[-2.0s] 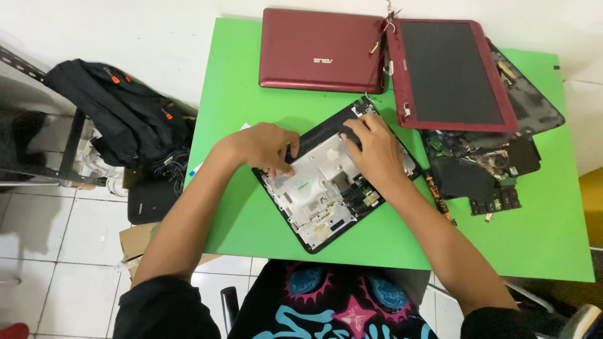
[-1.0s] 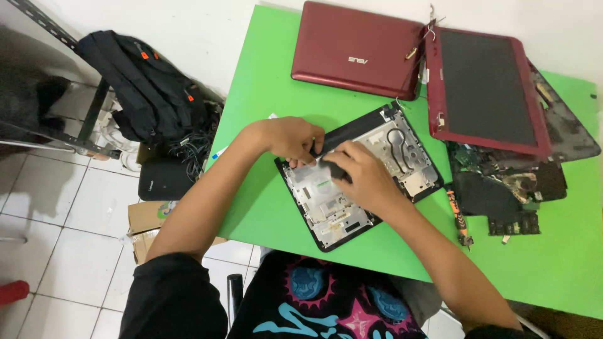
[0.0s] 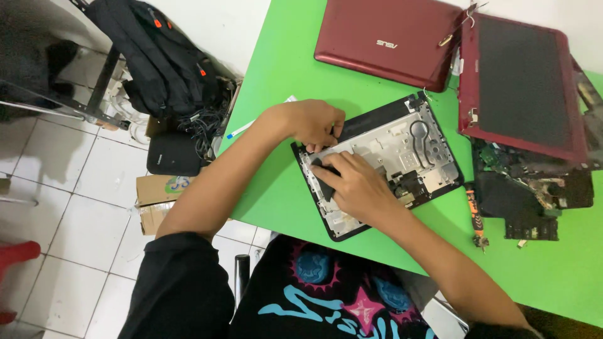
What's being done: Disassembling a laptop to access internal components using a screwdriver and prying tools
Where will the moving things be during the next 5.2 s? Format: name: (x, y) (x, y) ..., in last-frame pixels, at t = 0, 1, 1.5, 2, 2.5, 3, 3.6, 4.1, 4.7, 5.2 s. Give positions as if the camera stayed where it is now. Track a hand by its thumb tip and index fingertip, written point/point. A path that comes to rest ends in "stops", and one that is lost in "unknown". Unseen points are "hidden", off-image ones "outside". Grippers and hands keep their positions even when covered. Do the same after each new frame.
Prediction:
laptop palmrest frame with silver plate: (377, 165) (371, 170) (358, 162) (370, 175) (368, 179) stops
small black cleaning cloth: (325, 181) (406, 132) (402, 133) (364, 156) (369, 149) (371, 148) (371, 152) (381, 142) (377, 134) (388, 131)
left hand: (331, 145)/(334, 139) (326, 159)/(324, 157) (335, 131)/(335, 116) (341, 150)/(344, 125) (331, 143)/(340, 129) stops
right hand: (337, 181)/(314, 170) (406, 141)/(403, 114) (405, 145)/(401, 121) (374, 160)/(354, 145) (372, 157)/(360, 133) (365, 155)/(362, 137) (378, 159)/(363, 144) (384, 148)/(369, 132) (385, 142)/(370, 123) (399, 139)/(384, 120)

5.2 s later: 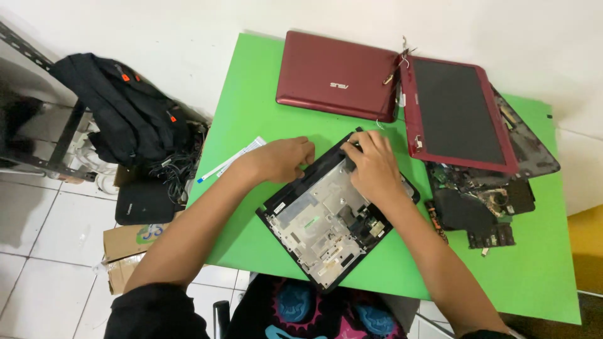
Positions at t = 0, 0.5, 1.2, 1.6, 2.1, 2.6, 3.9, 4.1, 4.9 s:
laptop palmrest frame with silver plate: (337, 209) (337, 207) (338, 208) (338, 208) (336, 171) (338, 166) (331, 189) (329, 197) (452, 143)
small black cleaning cloth: (351, 160) (347, 160) (362, 179) (390, 190) (402, 180) (405, 169) (399, 211) (405, 200) (521, 235)
left hand: (300, 177)/(306, 162) (301, 177)/(306, 163) (314, 183)/(335, 173) (347, 213)/(360, 184) (349, 224)/(358, 180) (335, 210)/(363, 194) (312, 198)/(334, 130) (310, 202)/(323, 138) (331, 110)/(332, 71)
right hand: (362, 166)/(346, 150) (358, 168)/(338, 152) (368, 187)/(352, 168) (379, 190)/(374, 178) (394, 185)/(394, 173) (400, 170)/(397, 155) (393, 214)/(397, 205) (402, 208)/(402, 191) (497, 210)/(502, 228)

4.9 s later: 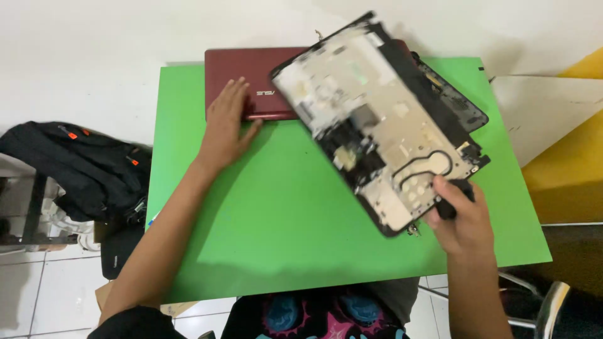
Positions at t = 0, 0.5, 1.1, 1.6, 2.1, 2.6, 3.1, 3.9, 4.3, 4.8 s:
laptop palmrest frame with silver plate: (379, 124) (391, 102) stops
small black cleaning cloth: (455, 198) (446, 181) (370, 213) (354, 203) (380, 197) (372, 214) (374, 209) (329, 226) stops
maroon ASUS laptop shell: (259, 84) (268, 95) (280, 161) (279, 180) (289, 193) (286, 193) (286, 187) (286, 181) stops
left hand: (261, 121)/(249, 84) (247, 136)/(259, 114) (285, 195)/(274, 161) (265, 241)/(278, 152) (270, 254)/(295, 175) (266, 247)/(287, 169) (307, 228)/(319, 178) (314, 218)/(325, 191) (311, 222)/(323, 190) (305, 212)/(331, 191)
right hand: (429, 180)/(438, 196) (429, 164)/(426, 153) (351, 206)/(340, 197) (348, 199)/(335, 174) (364, 191)/(357, 180) (364, 193)/(347, 171) (359, 203)/(351, 162) (316, 215)/(319, 219) (324, 216)/(316, 208) (320, 208)/(317, 210)

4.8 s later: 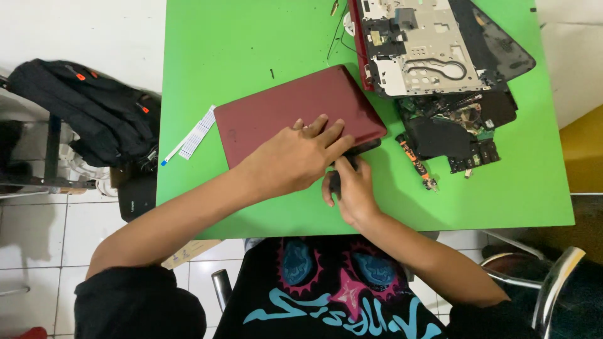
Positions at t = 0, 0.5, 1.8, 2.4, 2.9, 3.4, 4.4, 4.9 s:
small black cleaning cloth: (338, 178) (339, 179) (364, 208) (362, 99) stops
maroon ASUS laptop shell: (300, 127) (298, 124) (276, 107) (274, 105) (276, 107) (277, 112) stops
orange and black screwdriver: (416, 161) (416, 161) (416, 161) (416, 161) (397, 140) (379, 143) (370, 91) (360, 98)
left hand: (317, 157)/(347, 135) (297, 139)/(336, 115) unknown
right hand: (332, 158)/(329, 159) (330, 163)/(334, 161) (337, 185)/(337, 207) (386, 147)/(400, 116) (396, 156)/(402, 142) (395, 150)/(394, 137) (387, 106)/(382, 102) (363, 112)/(362, 109)

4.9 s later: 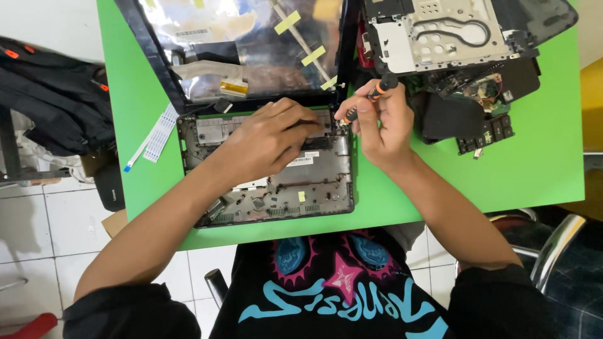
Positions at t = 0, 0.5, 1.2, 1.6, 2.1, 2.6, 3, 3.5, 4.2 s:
orange and black screwdriver: (367, 101) (362, 102) (351, 105) (341, 112) (341, 115) (343, 121) (344, 116) stops
right hand: (365, 100)/(363, 95) (361, 100)/(358, 95) (347, 105)/(348, 98) (336, 111)/(334, 100) (338, 115)/(330, 98) (344, 124)/(347, 100) (349, 118)/(363, 92) (351, 117)/(361, 90) (349, 114)/(366, 83)

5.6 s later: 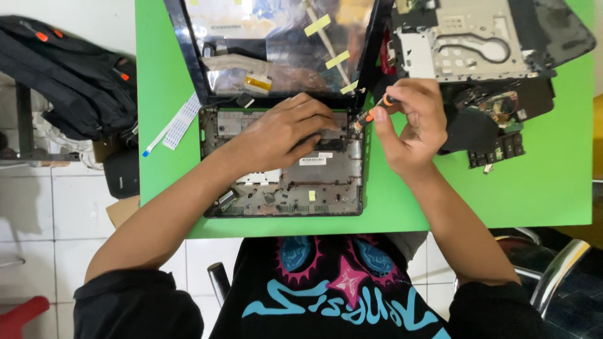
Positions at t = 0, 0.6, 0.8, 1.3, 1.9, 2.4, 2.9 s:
right hand: (380, 108)/(394, 88) (372, 112)/(388, 89) (374, 112)/(389, 85) (371, 115)/(386, 90) (377, 112)/(387, 94) (382, 110)/(393, 83) (371, 117)/(384, 94)

